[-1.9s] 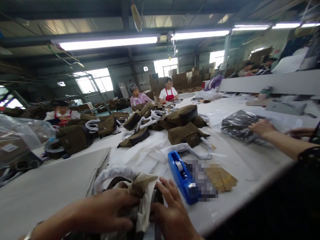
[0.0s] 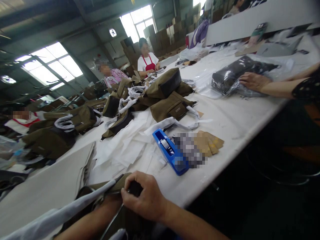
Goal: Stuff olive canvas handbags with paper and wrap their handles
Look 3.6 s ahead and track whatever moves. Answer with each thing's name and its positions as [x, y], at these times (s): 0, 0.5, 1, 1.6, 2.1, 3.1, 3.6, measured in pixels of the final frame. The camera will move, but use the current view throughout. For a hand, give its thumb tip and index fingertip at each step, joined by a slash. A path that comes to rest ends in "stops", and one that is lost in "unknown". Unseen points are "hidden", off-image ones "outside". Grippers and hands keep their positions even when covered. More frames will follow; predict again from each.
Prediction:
olive canvas handbag: [115, 213] [116, 216] [110, 227] outside outside outside outside
right hand: [120, 199]/[121, 198] [128, 183]/[130, 180] [133, 179]/[135, 173] [128, 181]/[134, 178] [122, 187]/[134, 180] [121, 184]/[135, 173] [87, 218]/[86, 201]

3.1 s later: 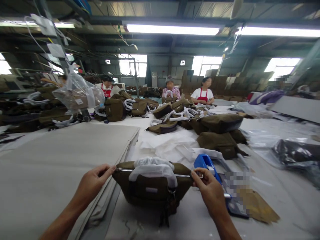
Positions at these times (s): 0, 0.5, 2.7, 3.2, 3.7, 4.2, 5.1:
olive canvas handbag: [153, 187] [154, 184] hidden [137, 165] [149, 178] [150, 198] [148, 199]
white serrated plastic tie: hidden hidden hidden hidden [186, 166] [178, 193] [167, 184]
left hand: [114, 166]/[112, 174] [151, 171]/[150, 157] unknown
right hand: [192, 172]/[194, 172] [172, 175]/[175, 165] [184, 174]/[180, 167] [183, 161]/[185, 160] [193, 165]/[191, 163] [180, 189]/[174, 185] [172, 193]/[165, 199]

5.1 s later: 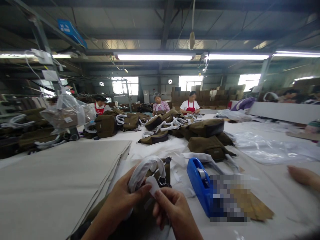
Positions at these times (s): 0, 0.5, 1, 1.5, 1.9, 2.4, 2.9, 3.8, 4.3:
olive canvas handbag: [135, 207] [138, 205] [140, 207] [140, 210] [145, 207] [144, 209] [144, 213] [135, 216] [140, 209]
white serrated plastic tie: [154, 187] [150, 187] [150, 181] [152, 168] [150, 167] [152, 171] [151, 171] [153, 186] [143, 162]
left hand: [152, 183]/[148, 170] [134, 173]/[139, 163] [140, 166]/[144, 167] [142, 164]/[144, 159] [142, 169]/[147, 164] [143, 173]/[149, 167] [144, 174]/[149, 167] [125, 156]/[134, 150] [145, 163]/[149, 152]
right hand: [155, 190]/[151, 202] [149, 183]/[144, 197] [152, 185]/[154, 187] [151, 179]/[151, 183] [148, 169]/[147, 178] [148, 172]/[148, 178] [149, 173]/[149, 178] [170, 183]/[162, 179] [177, 198]/[173, 191]

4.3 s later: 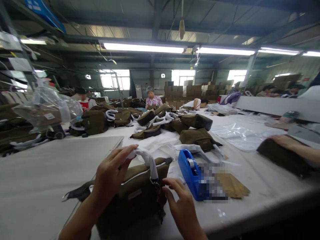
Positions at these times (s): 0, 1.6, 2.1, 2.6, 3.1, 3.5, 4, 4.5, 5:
olive canvas handbag: [127, 200] hidden [125, 194] stops
white serrated plastic tie: [131, 155] [122, 186] stops

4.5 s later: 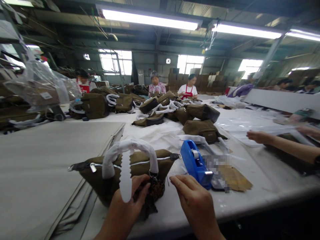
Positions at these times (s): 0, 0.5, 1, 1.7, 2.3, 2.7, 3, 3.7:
thin black twist tie: [169, 182] [169, 182] [169, 182] [166, 178] [162, 183] [160, 183] [159, 184] hidden
left hand: [148, 185]/[150, 179] [144, 179]/[146, 172] [138, 175]/[136, 174] [157, 185]/[163, 186] [157, 186]/[161, 184] [157, 187]/[158, 177] [156, 187]/[158, 177] [141, 190]/[141, 179]
right hand: [178, 182]/[170, 178] [170, 180]/[162, 176] [177, 184]/[175, 180] [167, 187]/[165, 186] [163, 187]/[163, 185] [162, 188]/[161, 186] [162, 189]/[160, 186] [164, 189]/[165, 181]

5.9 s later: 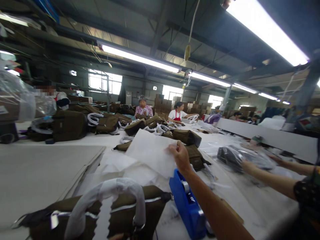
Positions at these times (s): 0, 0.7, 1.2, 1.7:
white tissue sheet: [151, 152] outside outside outside
right hand: [170, 144]/[169, 145] outside outside/[185, 221] outside

